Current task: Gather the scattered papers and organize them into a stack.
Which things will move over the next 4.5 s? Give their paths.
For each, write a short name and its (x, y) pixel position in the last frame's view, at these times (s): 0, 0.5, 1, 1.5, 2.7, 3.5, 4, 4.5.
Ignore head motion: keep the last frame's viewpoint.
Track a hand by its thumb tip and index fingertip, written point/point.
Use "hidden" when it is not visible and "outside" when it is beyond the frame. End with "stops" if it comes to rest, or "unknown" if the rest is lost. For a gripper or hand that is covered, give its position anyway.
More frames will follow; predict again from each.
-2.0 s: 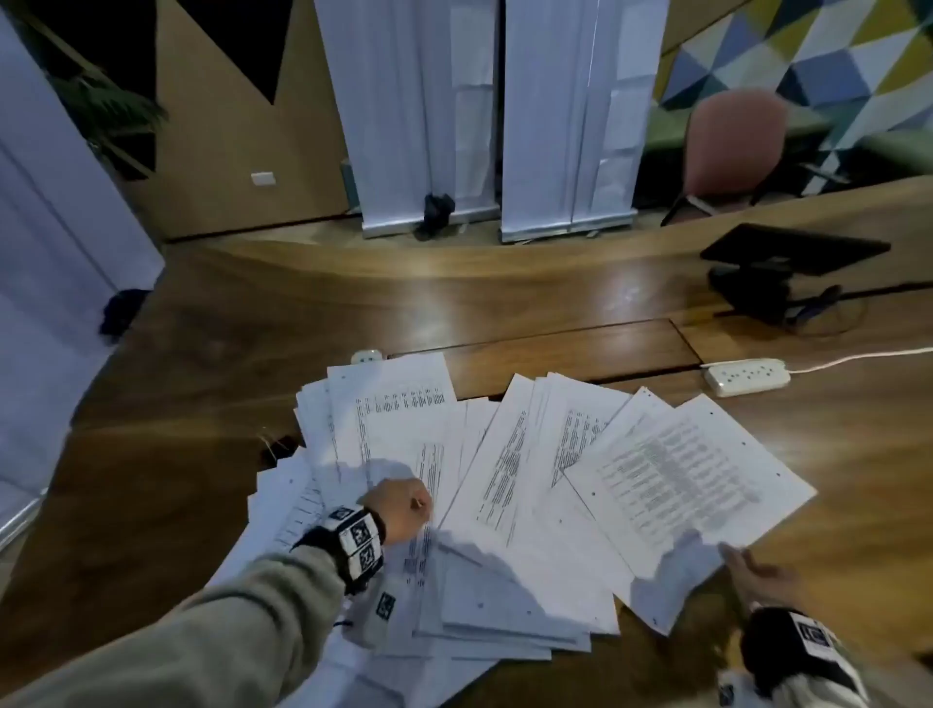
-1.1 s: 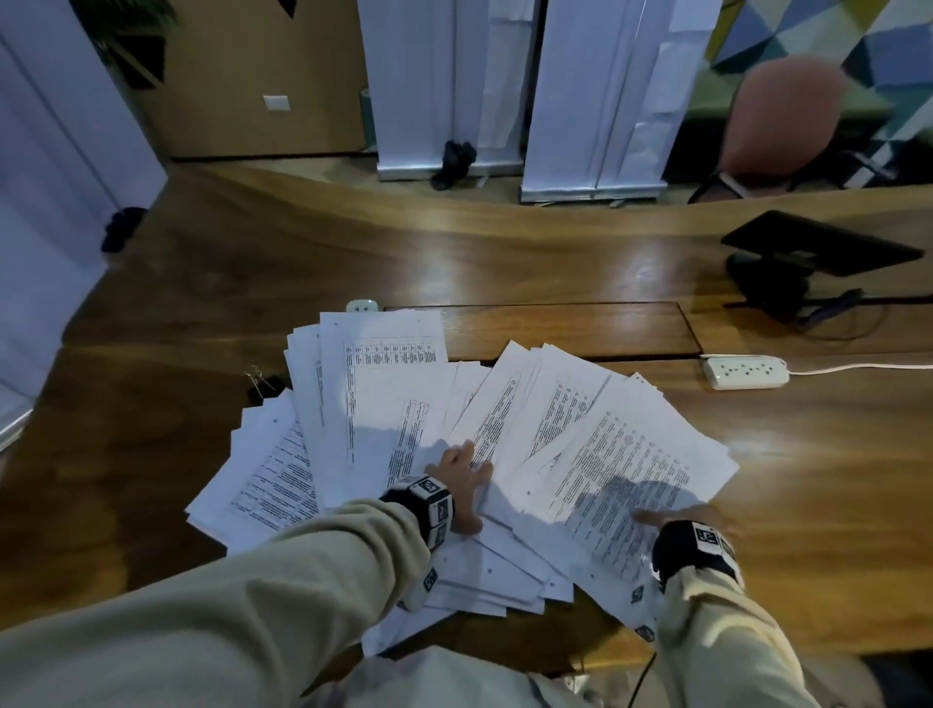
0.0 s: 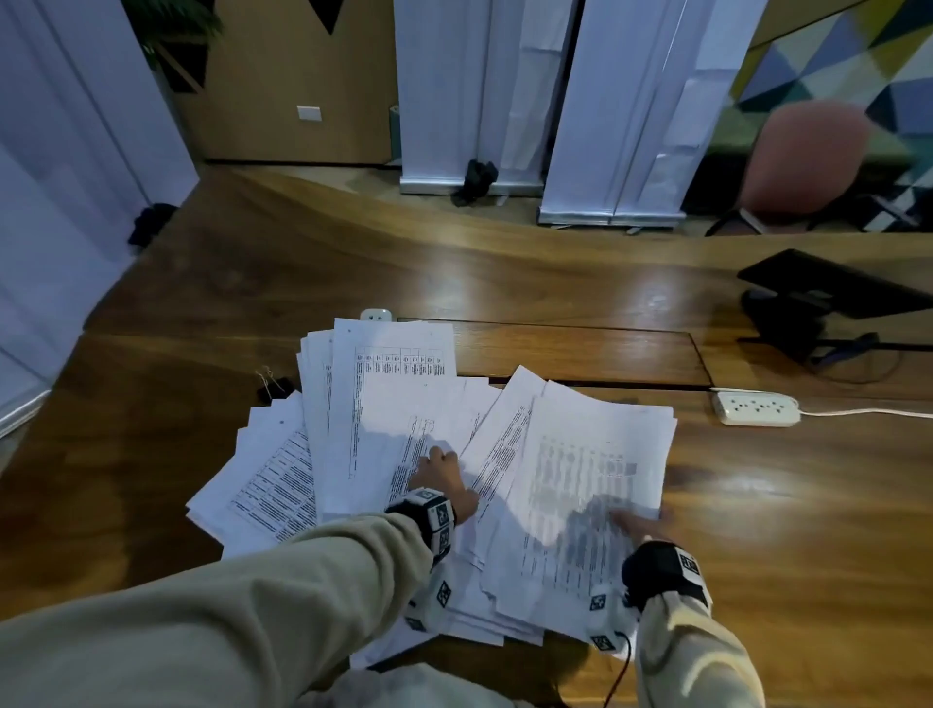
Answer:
stack of printed white papers: (561, 504) (524, 505) (507, 511) (569, 422) (530, 451) (461, 493) (456, 491) (426, 488)
left hand: (474, 490)/(450, 462) (466, 489)/(427, 459) (474, 492)/(439, 457) (515, 455)/(521, 435) (469, 455)/(473, 428) (347, 435)/(297, 439) (363, 432)/(349, 418) (307, 329)/(284, 310)
right hand: (609, 517)/(639, 511) (556, 517)/(589, 497) (532, 529)/(568, 513) (587, 465)/(601, 463) (550, 487)/(566, 473) (492, 521)/(538, 526) (493, 517)/(531, 527) (483, 519)/(519, 523)

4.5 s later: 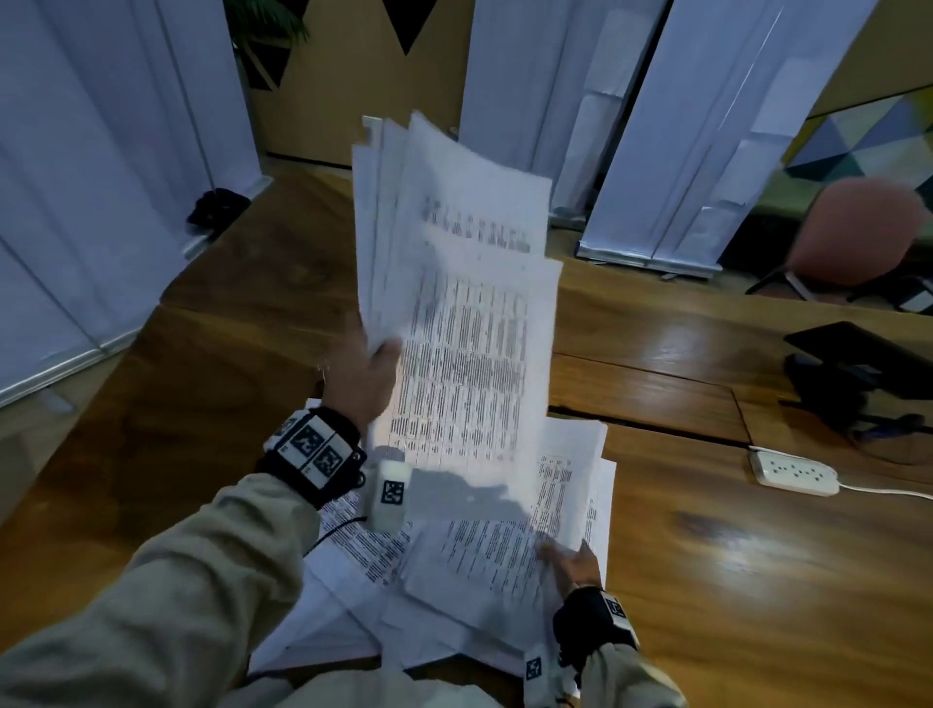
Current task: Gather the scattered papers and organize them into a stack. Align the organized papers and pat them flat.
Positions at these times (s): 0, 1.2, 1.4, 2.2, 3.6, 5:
stack of printed white papers: (488, 504) (541, 498) (601, 520) (570, 545) (562, 530) (542, 435)
left hand: (398, 336)/(377, 314) (452, 469)/(417, 460) (466, 497)/(407, 462) (503, 516)/(480, 510) (515, 505)/(476, 476) (534, 325)/(496, 243)
right hand: (523, 542)/(553, 551) (566, 537)/(575, 541) (613, 573)/(625, 601) (610, 601)/(609, 600) (579, 557)/(602, 555) (560, 474)/(579, 449)

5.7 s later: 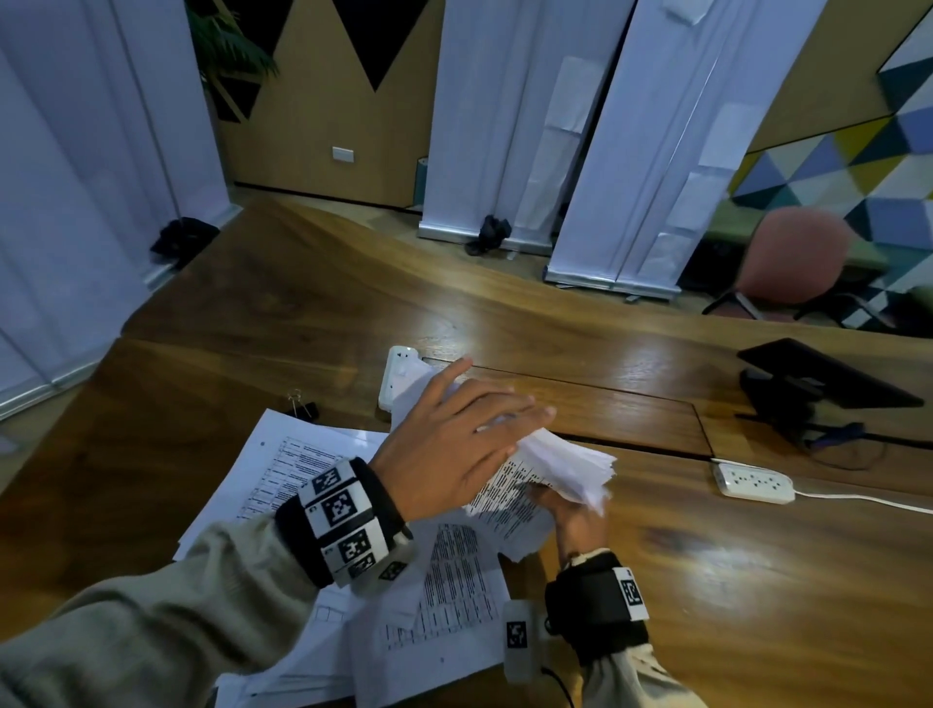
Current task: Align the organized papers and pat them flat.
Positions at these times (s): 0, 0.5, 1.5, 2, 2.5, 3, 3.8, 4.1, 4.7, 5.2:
stack of printed white papers: (510, 470) (515, 476) (498, 465) (486, 463) (491, 457) (497, 455) (509, 564) (509, 562) (492, 565) (480, 579)
left hand: (513, 443)/(543, 403) (510, 437)/(541, 423) (442, 462)/(450, 433) (429, 453)/(428, 422) (437, 463)/(432, 436) (437, 452)/(437, 454) (270, 524)/(190, 510) (247, 526)/(223, 520) (382, 415)/(386, 404) (399, 465)/(364, 450)
right hand: (522, 491)/(538, 461) (525, 492)/(544, 461) (539, 485)/(551, 447) (527, 481)/(543, 455) (507, 486)/(527, 458) (522, 498)/(535, 477) (544, 580)/(574, 588) (536, 580)/(571, 591) (548, 569)/(571, 586) (514, 584)/(548, 601)

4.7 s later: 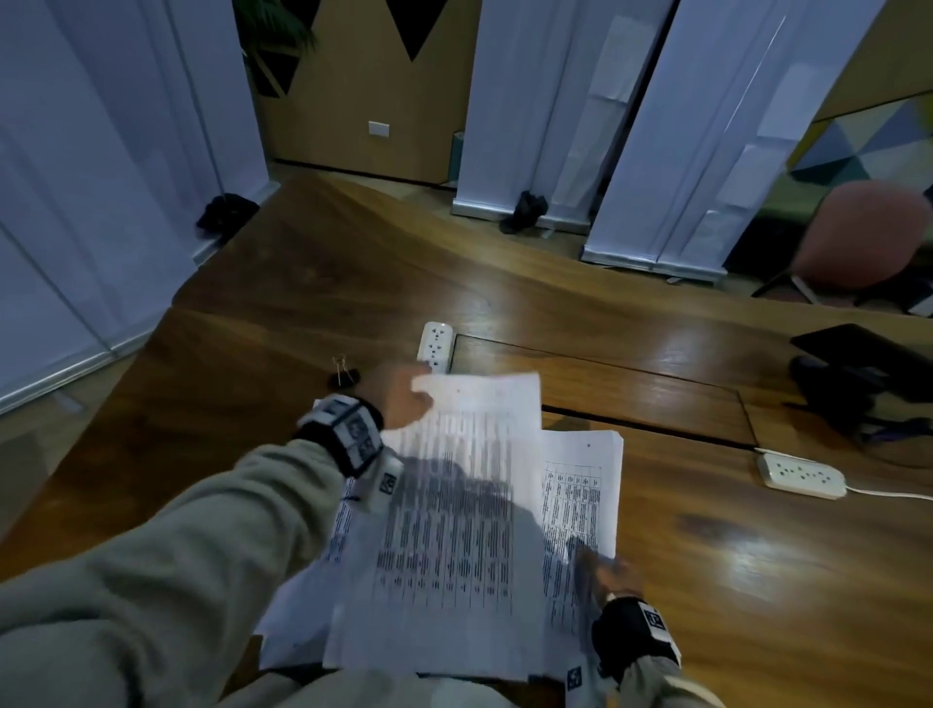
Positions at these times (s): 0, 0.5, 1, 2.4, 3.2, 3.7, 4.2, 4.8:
stack of printed white papers: (525, 540) (511, 553) (503, 553) (496, 546) (464, 525) (492, 534) (478, 483) (493, 419)
left hand: (420, 388)/(423, 377) (435, 438)/(400, 423) (431, 501)/(402, 499) (377, 480)/(364, 468) (406, 486)/(377, 459) (450, 490)/(416, 466) (435, 465)/(427, 457) (435, 424)/(430, 398)
right hand: (581, 548)/(603, 567) (546, 561)/(579, 579) (538, 554)/(585, 563) (546, 564)/(600, 573) (561, 499)/(559, 541) (522, 526)/(548, 543) (506, 508)/(523, 489) (530, 461)/(547, 440)

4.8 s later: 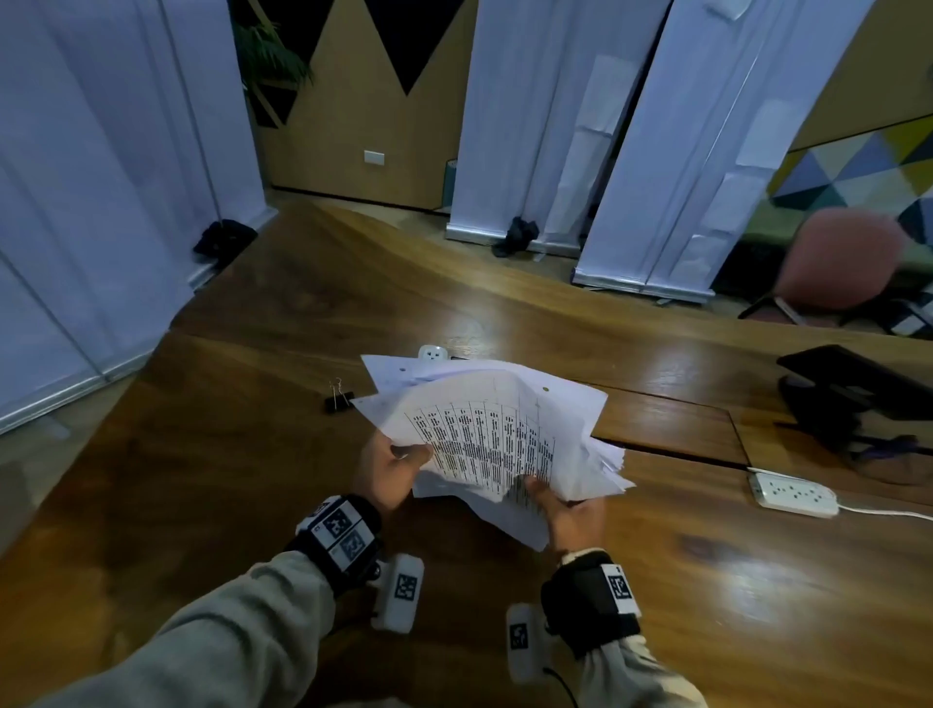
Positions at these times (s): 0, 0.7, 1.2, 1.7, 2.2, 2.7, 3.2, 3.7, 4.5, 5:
stack of printed white papers: (488, 442) (502, 441) (507, 442) (519, 424) (500, 447) (498, 448) (517, 432) (502, 450) (496, 458) (496, 458)
left hand: (431, 448)/(426, 422) (451, 450)/(433, 393) (466, 439)/(441, 381) (436, 409)/(445, 383) (447, 364)/(434, 359) (451, 429)/(440, 380) (463, 419)/(449, 384) (431, 433)/(421, 401) (433, 453)/(425, 416) (442, 473)/(444, 443)
right hand: (525, 484)/(541, 463) (528, 479)/(568, 444) (544, 469)/(581, 425) (555, 453)/(581, 422) (535, 473)/(560, 439) (548, 461)/(555, 453) (562, 450)/(574, 420) (544, 478)/(555, 450) (535, 483)/(551, 454) (539, 493)/(541, 469)

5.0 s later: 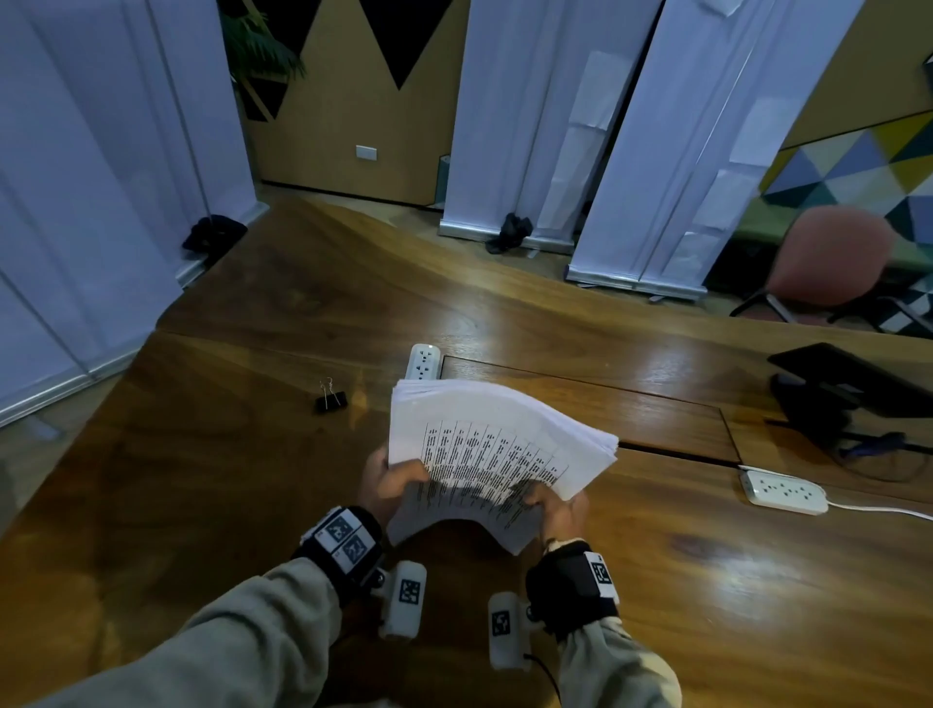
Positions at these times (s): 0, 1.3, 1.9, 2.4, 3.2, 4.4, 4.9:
stack of printed white papers: (488, 460) (474, 469) (475, 467) (475, 473) (459, 449) hidden hidden
left hand: (434, 475)/(436, 444) (422, 493)/(429, 454) (410, 387)/(411, 404) (410, 387)/(409, 404) (386, 352)/(380, 341) unknown
right hand: (531, 495)/(534, 470) (527, 472)/(548, 439) (526, 468)/(544, 441) (573, 427)/(575, 440) (555, 479)/(577, 475) unknown

